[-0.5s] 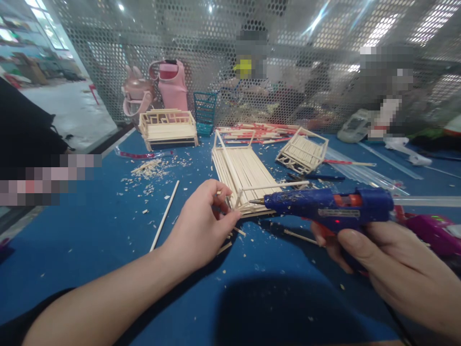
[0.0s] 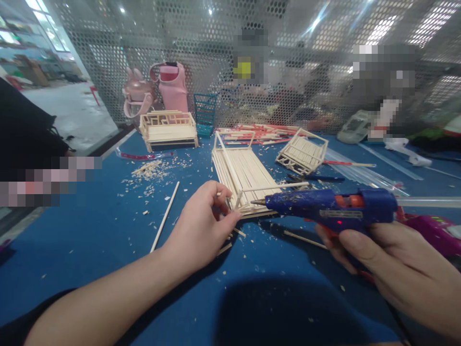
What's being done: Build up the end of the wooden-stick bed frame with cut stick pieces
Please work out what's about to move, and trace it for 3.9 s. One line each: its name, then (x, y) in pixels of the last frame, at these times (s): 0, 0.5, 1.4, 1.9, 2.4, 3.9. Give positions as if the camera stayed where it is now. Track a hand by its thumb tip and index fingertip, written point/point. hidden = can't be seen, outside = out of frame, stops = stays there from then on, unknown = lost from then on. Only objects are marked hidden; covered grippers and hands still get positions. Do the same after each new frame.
blue hot glue gun: (337, 209) (337, 210) (341, 144) (343, 124) (343, 141) (343, 141)
short cut wooden stick: hidden hidden hidden hidden (263, 228) (247, 198)
left hand: (237, 213)/(228, 204) (238, 213)/(227, 205) (232, 209)/(227, 201) (217, 178)/(221, 185) (260, 232)/(264, 233) (239, 213)/(237, 208)

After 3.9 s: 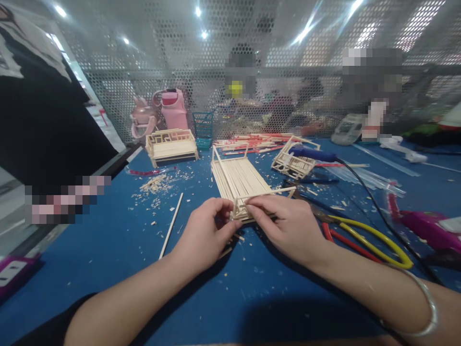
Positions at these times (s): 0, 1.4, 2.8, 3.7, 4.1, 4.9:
left hand: (237, 219)/(236, 214) (239, 220)/(238, 212) (239, 210)/(240, 213) stops

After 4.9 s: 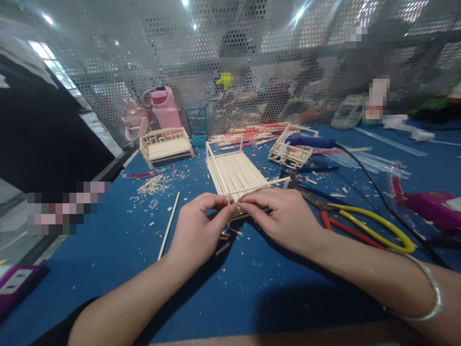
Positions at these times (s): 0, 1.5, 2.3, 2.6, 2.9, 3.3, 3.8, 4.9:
right hand: (243, 203)/(236, 208) (244, 202)/(237, 206) (246, 203)/(235, 205) (245, 204)/(235, 206) (252, 200)/(238, 202) (249, 204)/(236, 206) (249, 203)/(234, 206) (333, 153)/(317, 146)

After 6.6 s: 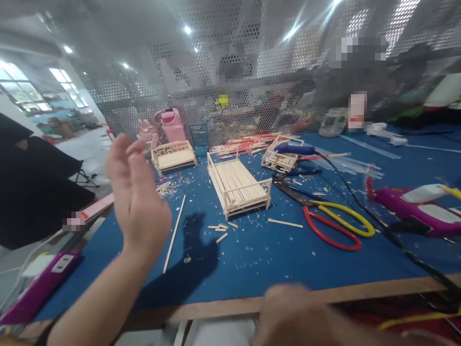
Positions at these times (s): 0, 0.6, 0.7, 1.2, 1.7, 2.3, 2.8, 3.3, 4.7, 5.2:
long wooden-stick bed frame: (237, 185) (235, 178) (235, 178) (238, 179) (238, 175) (238, 177) (240, 179) (241, 181) (238, 183) (236, 183)
left hand: (158, 153)/(161, 138) (234, 208)/(231, 202) (234, 208)/(233, 205) (237, 211)/(235, 205) (237, 208)/(235, 204) (227, 209)/(227, 192) (230, 209)/(228, 199) (235, 209)/(229, 201) (235, 204)/(227, 188) (234, 202)/(224, 187)
right hand: (247, 274)/(248, 288) (240, 208)/(235, 201) (241, 210)/(236, 203) (244, 205)/(238, 202) (238, 200)/(235, 203) (237, 207)/(260, 223) (246, 214)/(242, 220) (242, 202)/(236, 206) (233, 201)/(228, 204) (233, 201)/(227, 206)

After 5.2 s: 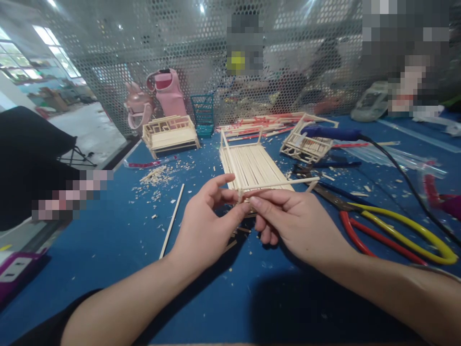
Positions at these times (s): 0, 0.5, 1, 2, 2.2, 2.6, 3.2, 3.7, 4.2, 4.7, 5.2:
left hand: (250, 202)/(235, 177) (249, 200)/(234, 177) (249, 201)/(235, 178) (247, 200)/(235, 178) (250, 199)/(236, 178) (247, 204)/(235, 179) (250, 204)/(234, 184) (251, 203)/(234, 189) (250, 203)/(235, 186) (225, 201)/(220, 180) (205, 172)/(204, 170)
right hand: (248, 199)/(238, 204) (254, 197)/(246, 200) (251, 199)/(248, 206) (255, 204)/(249, 198) (251, 200)/(249, 203) (251, 199)/(247, 203) (251, 199)/(248, 204) (251, 199)/(247, 204) (266, 210)/(255, 196) (272, 208)/(297, 225) unknown

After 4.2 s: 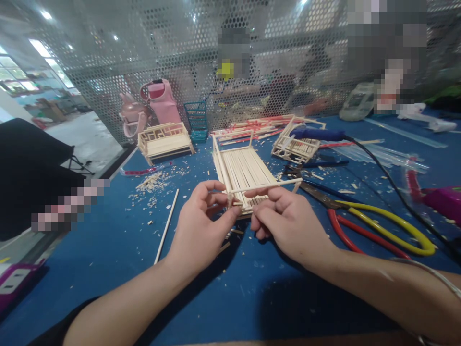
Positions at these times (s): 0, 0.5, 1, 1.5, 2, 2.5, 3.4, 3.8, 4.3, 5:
left hand: (239, 206)/(225, 191) (216, 206)/(210, 186) (197, 179)/(197, 177) (186, 178)/(188, 176) (187, 187)/(192, 180) (203, 196)/(206, 190) (206, 211)/(212, 206) (199, 191)/(204, 180) (207, 214)/(212, 206) (209, 219)/(213, 211)
right hand: (255, 212)/(245, 199) (259, 211)/(282, 226) (381, 161)/(367, 177) (380, 275)/(352, 297) (336, 271)/(334, 266) (338, 273)/(329, 271) (337, 273)/(317, 264) (335, 269)/(318, 240) (329, 288)/(320, 262) (334, 272)/(312, 256)

